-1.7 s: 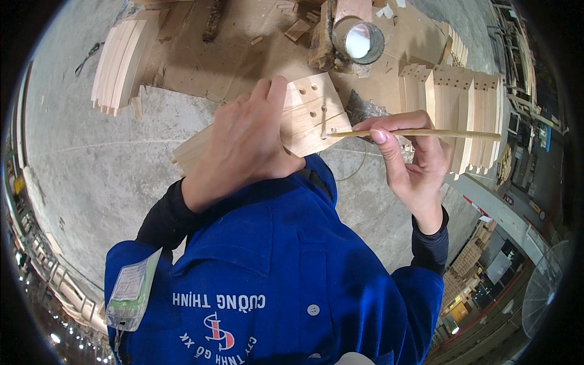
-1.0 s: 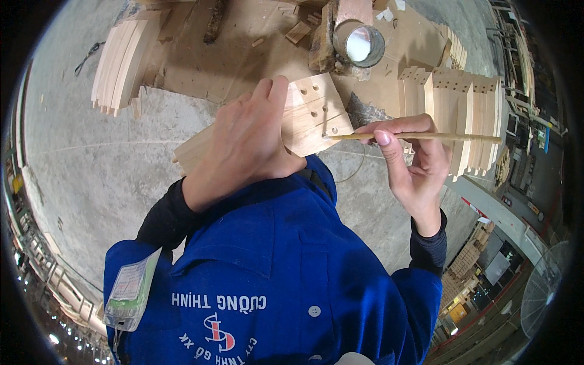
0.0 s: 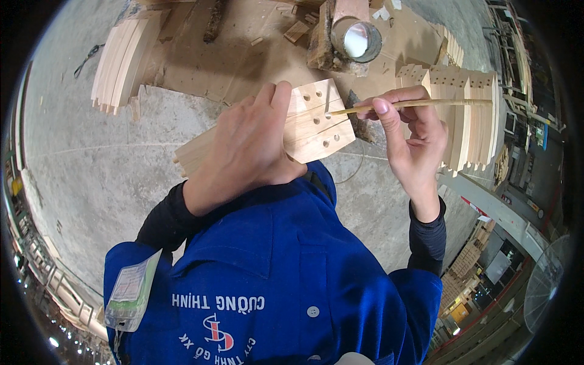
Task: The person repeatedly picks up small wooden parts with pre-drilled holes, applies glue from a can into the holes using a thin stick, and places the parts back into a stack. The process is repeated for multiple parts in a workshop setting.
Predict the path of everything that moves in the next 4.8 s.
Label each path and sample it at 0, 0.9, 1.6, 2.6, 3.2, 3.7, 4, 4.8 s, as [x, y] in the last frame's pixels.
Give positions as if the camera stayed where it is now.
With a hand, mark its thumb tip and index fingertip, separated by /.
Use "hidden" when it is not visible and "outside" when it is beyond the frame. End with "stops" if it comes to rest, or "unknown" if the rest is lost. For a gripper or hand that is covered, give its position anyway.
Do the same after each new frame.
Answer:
thin wooden glue stick: [410, 103] [401, 111] [408, 110] [388, 84] [394, 68] [419, 81] [410, 101] [407, 84]
left hand: [296, 155]/[283, 101] [294, 157]/[286, 104] [294, 154]/[284, 102] [291, 154]/[273, 101] [288, 155]/[270, 102] [290, 158]/[274, 108] [296, 160]/[281, 110] [294, 159]/[281, 108]
right hand: [373, 103]/[379, 100] [355, 114]/[365, 114] [358, 109]/[367, 108] [372, 73]/[377, 73] [398, 66]/[392, 65] [425, 79]/[415, 75] [381, 96]/[385, 93] [367, 84]/[375, 86]

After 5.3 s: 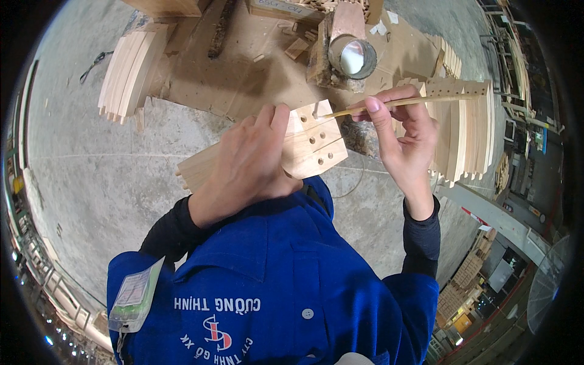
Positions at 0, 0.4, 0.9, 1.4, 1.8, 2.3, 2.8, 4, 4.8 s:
thin wooden glue stick: [400, 102] [384, 100] [385, 97] [385, 94] [388, 93] [430, 87] [419, 96] [404, 74] [451, 178]
bundle of drilled wooden parts: [265, 151] [265, 152] [264, 151] [263, 152] [263, 149] [212, 129] [144, 114] [128, 78] [118, 72]
left hand: [293, 174]/[282, 122] [294, 174]/[283, 123] [294, 172]/[283, 121] [293, 171]/[281, 123] [291, 172]/[278, 121] [237, 145]/[206, 96] [170, 115]/[143, 90] [124, 57]/[122, 70] [128, 55]/[128, 53]
right hand: [365, 101]/[373, 103] [342, 106]/[355, 109] [342, 100]/[353, 103] [341, 102]/[355, 108] [354, 95]/[358, 96] [439, 85]/[433, 83] [430, 97]/[424, 94] [422, 81]/[414, 78] [463, 175]/[457, 159]

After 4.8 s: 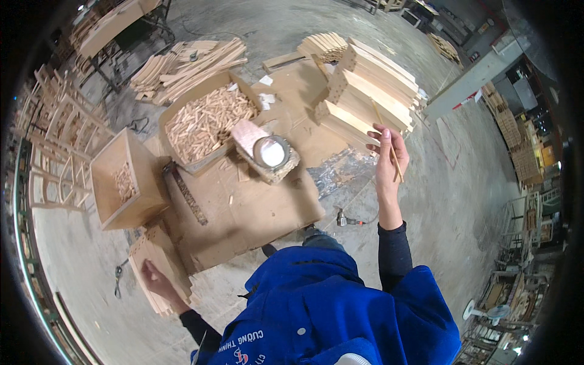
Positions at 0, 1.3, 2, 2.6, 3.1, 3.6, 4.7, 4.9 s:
thin wooden glue stick: [389, 141] [404, 144] [413, 157] [337, 142] [316, 147] [310, 141] [305, 140] [306, 134]
bundle of drilled wooden parts: [367, 102] [386, 101] [391, 112] [268, 217] [255, 235] [258, 237] [271, 253] [273, 254]
left hand: [150, 260]/[147, 259] [337, 81]/[327, 85] [345, 117]/[344, 108] [274, 238]/[241, 209] [275, 235]/[250, 214] [276, 240]/[251, 219] [301, 259]/[260, 234] [302, 259]/[261, 234]
right hand: [391, 131]/[380, 126] [400, 131]/[402, 127] [406, 146]/[405, 133] [341, 136]/[323, 131] [309, 149]/[305, 145] [296, 148]/[296, 144] [305, 136]/[303, 137] [313, 130]/[308, 132]

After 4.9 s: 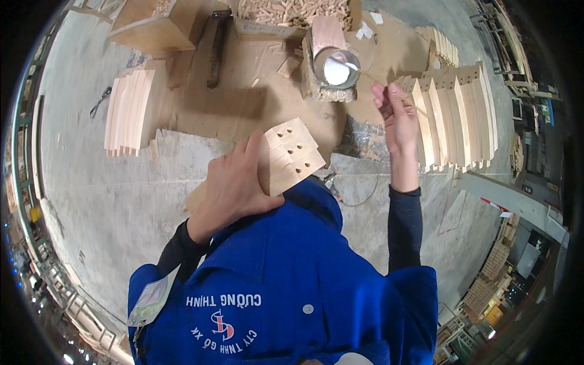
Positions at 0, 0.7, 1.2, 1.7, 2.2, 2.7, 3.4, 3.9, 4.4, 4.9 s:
thin wooden glue stick: [383, 86] [382, 151] [380, 147] [380, 141] [384, 147] [377, 152] [383, 151] [375, 130] [375, 126] [383, 129]
left hand: [277, 195]/[259, 136] [281, 197]/[266, 138] [280, 195]/[267, 134] [284, 191]/[269, 135] stops
right hand: [394, 89]/[386, 86] [356, 157]/[362, 148] [351, 154]/[356, 146] [353, 148]/[357, 143] [360, 152]/[362, 146] [343, 160]/[348, 154] [356, 156]/[359, 150] [348, 135]/[351, 133] [349, 130]/[352, 127] [356, 133]/[360, 127]

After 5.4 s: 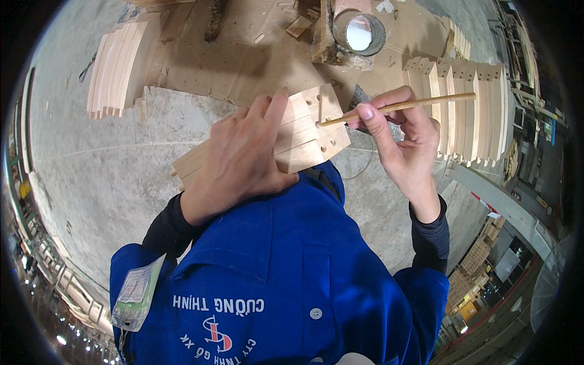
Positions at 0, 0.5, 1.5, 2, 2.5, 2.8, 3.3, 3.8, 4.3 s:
thin wooden glue stick: [397, 107] [403, 105] [438, 66] [404, 75] [398, 61] [414, 59] [407, 106] [395, 100] [395, 95]
bundle of drilled wooden parts: [264, 140] [264, 139] [265, 144] [265, 145] [262, 149] [259, 151] [260, 157] stops
left hand: [286, 170]/[280, 96] [288, 169]/[283, 97] [288, 176]/[281, 102] [287, 173]/[278, 104] [286, 175]/[275, 107] [284, 179]/[272, 109] [283, 187]/[273, 115] stops
right hand: [358, 109]/[363, 108] [362, 107]/[371, 109] [428, 60]/[427, 59] [383, 62]/[385, 66] [404, 64]/[399, 59] [428, 67]/[417, 61] [386, 103]/[391, 97] [365, 102]/[371, 97] [365, 97]/[371, 91]

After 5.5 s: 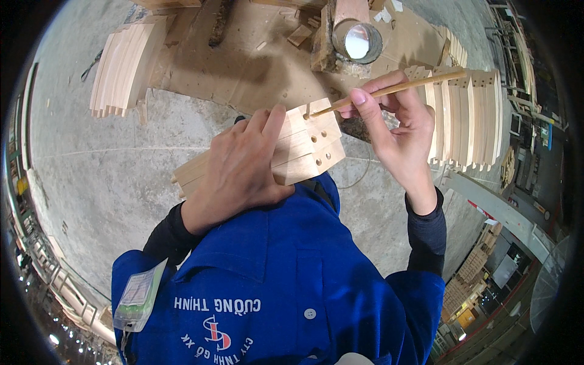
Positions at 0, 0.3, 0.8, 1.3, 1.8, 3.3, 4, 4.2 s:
thin wooden glue stick: [386, 90] [385, 82] [394, 57] [417, 49] [465, 110] [406, 162] [403, 158] [401, 156]
bundle of drilled wooden parts: [261, 151] [257, 142] [133, 115] [92, 69] [71, 54] [181, 36] stops
left hand: [286, 181]/[278, 112] [288, 176]/[278, 110] [240, 138]/[215, 78] [149, 50]/[123, 39] [136, 71]/[108, 56] [420, 75]/[399, 58] [425, 80]/[413, 77] [408, 71]/[395, 67]
right hand: [352, 95]/[357, 91] [353, 85]/[358, 80] [395, 51]/[394, 51] [414, 41]/[414, 44] [473, 114]/[465, 104] [413, 149]/[411, 149] [412, 150]/[413, 149] [412, 148]/[406, 148]

